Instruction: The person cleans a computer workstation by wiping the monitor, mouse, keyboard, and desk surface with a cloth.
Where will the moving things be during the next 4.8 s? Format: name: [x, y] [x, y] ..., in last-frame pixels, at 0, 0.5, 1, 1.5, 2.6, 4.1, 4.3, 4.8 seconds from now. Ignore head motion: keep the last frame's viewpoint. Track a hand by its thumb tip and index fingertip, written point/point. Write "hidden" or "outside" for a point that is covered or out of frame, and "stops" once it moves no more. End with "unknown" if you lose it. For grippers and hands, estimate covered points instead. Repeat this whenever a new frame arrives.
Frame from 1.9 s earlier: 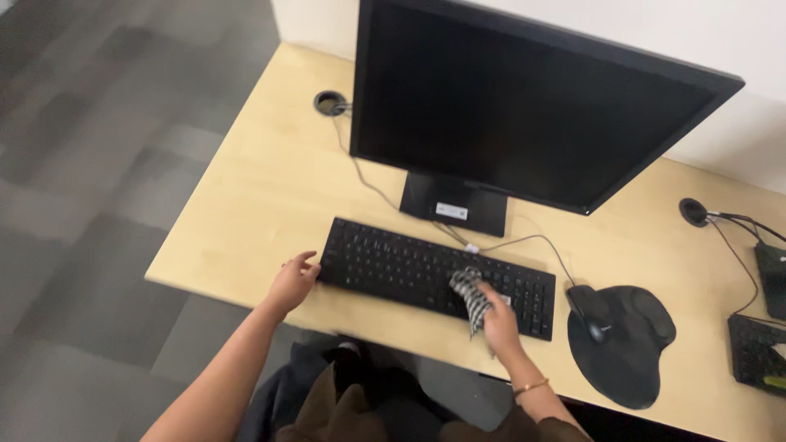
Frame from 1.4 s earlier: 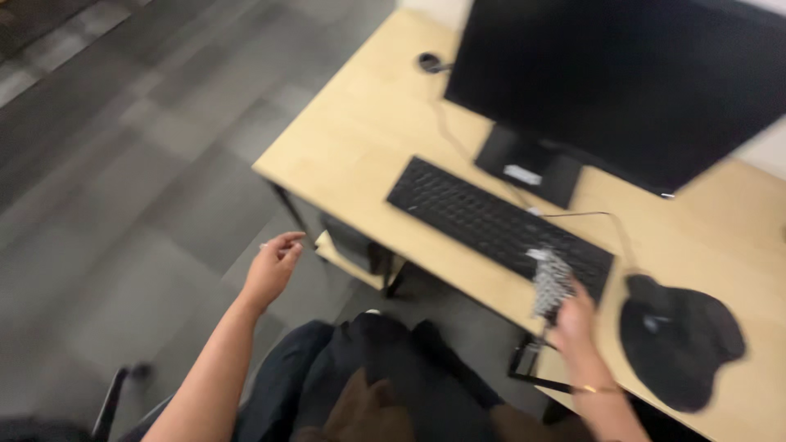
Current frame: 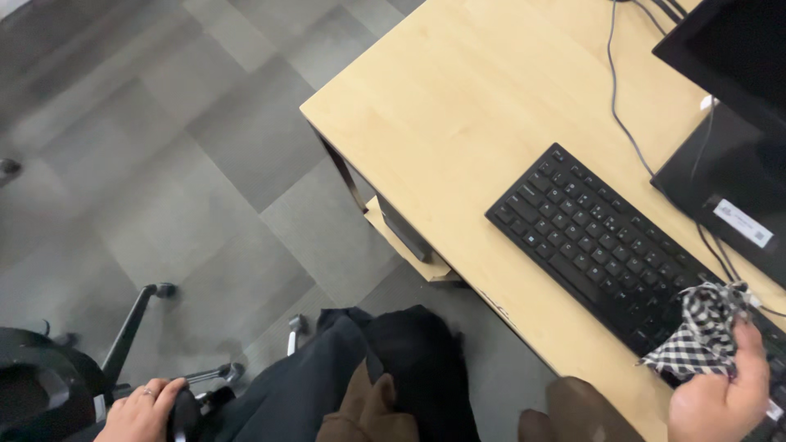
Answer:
black-and-white checkered cloth: [703, 329] [686, 335] [569, 366] [394, 336] hidden [412, 235] [394, 235] [411, 236]
left hand: [167, 414]/[184, 377] [176, 391]/[193, 374] [277, 332]/[278, 317] [376, 245]/[387, 216] [363, 263]/[379, 222] [344, 240]/[344, 213] [380, 249]/[388, 228] [416, 244]/[415, 217]
right hand: [719, 359]/[730, 319] [685, 367]/[674, 314] [589, 400]/[583, 364] [416, 363]/[401, 321] [429, 221]/[441, 206] [421, 244]/[436, 230] [390, 256]/[411, 225] [400, 286]/[410, 266]

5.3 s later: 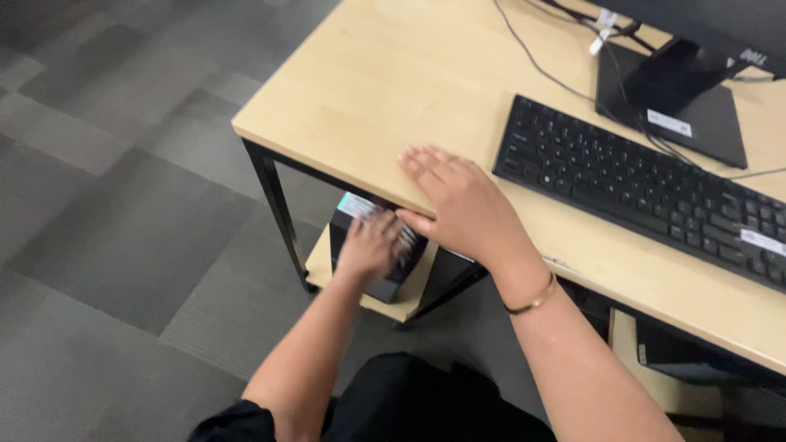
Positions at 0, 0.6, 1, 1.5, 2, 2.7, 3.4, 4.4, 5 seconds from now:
black-and-white checkered cloth: [395, 239] [412, 233] [397, 232] [398, 231] [347, 201] [364, 266] [416, 239] [415, 229] [395, 216]
left hand: [403, 244]/[398, 217] [429, 253]/[427, 232] [402, 235]/[395, 212] [400, 237]/[396, 212] [366, 202]/[359, 184] [373, 254]/[378, 253] [431, 271]/[436, 247] [435, 261]/[437, 238] [417, 247]/[414, 218]
right hand: [403, 217]/[405, 157] [433, 205]/[406, 154] [435, 214]/[405, 156] [435, 220]/[409, 158] [435, 221]/[411, 158] [431, 218]/[405, 155] [423, 223]/[397, 154] [426, 218]/[399, 153] [427, 215]/[400, 152]

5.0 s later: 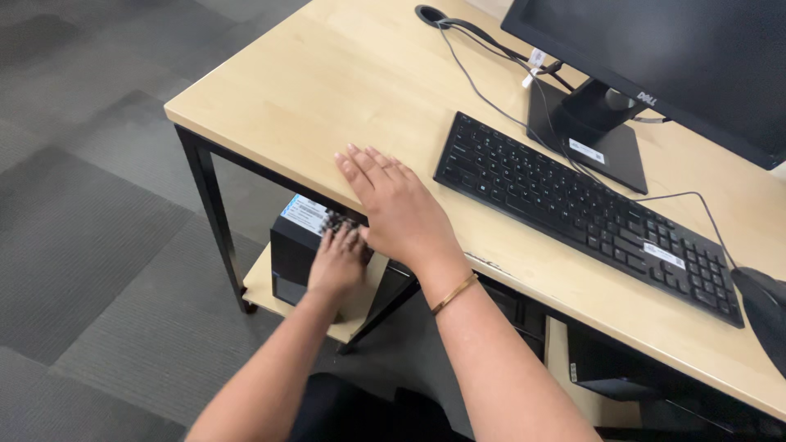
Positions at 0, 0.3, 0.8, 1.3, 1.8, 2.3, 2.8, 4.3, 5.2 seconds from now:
black-and-white checkered cloth: [340, 228] [343, 232] [273, 220] [342, 227] [327, 229] [297, 212] [348, 243] hidden [318, 222]
left hand: [360, 261]/[359, 232] [356, 248]/[353, 226] [281, 231]/[282, 226] [348, 245]/[348, 227] [369, 235]/[361, 214] [327, 222]/[313, 199] [386, 259]/[390, 232] [376, 205]/[368, 175] [347, 231]/[330, 207]

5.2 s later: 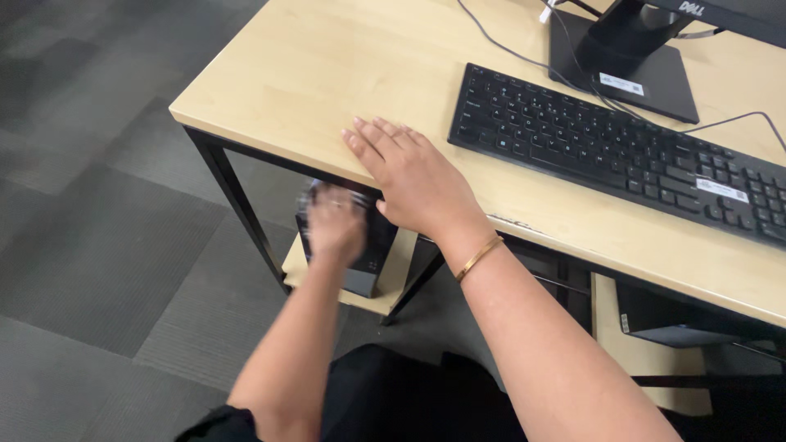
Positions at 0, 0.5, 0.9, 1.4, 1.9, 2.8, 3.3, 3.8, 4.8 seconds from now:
black-and-white checkered cloth: [329, 200] [308, 189] [360, 206] [344, 203] [372, 234] [361, 223] [330, 205] hidden hidden
left hand: [359, 206]/[340, 184] [337, 199]/[321, 176] [395, 226]/[385, 205] [376, 221]/[369, 196] [395, 266]/[411, 239] [398, 248]/[398, 228] [353, 212]/[341, 189] [366, 195]/[360, 169] [374, 176]/[367, 144]

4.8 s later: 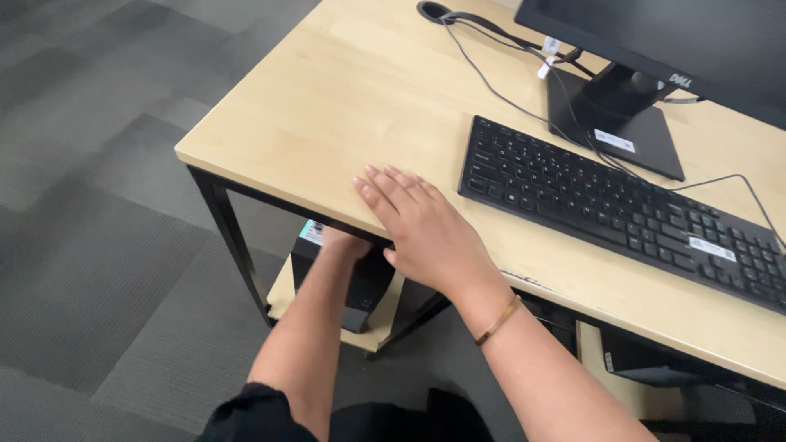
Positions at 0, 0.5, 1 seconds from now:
left hand: [375, 216]/[368, 183] [368, 255]/[356, 230] [401, 244]/[392, 205]

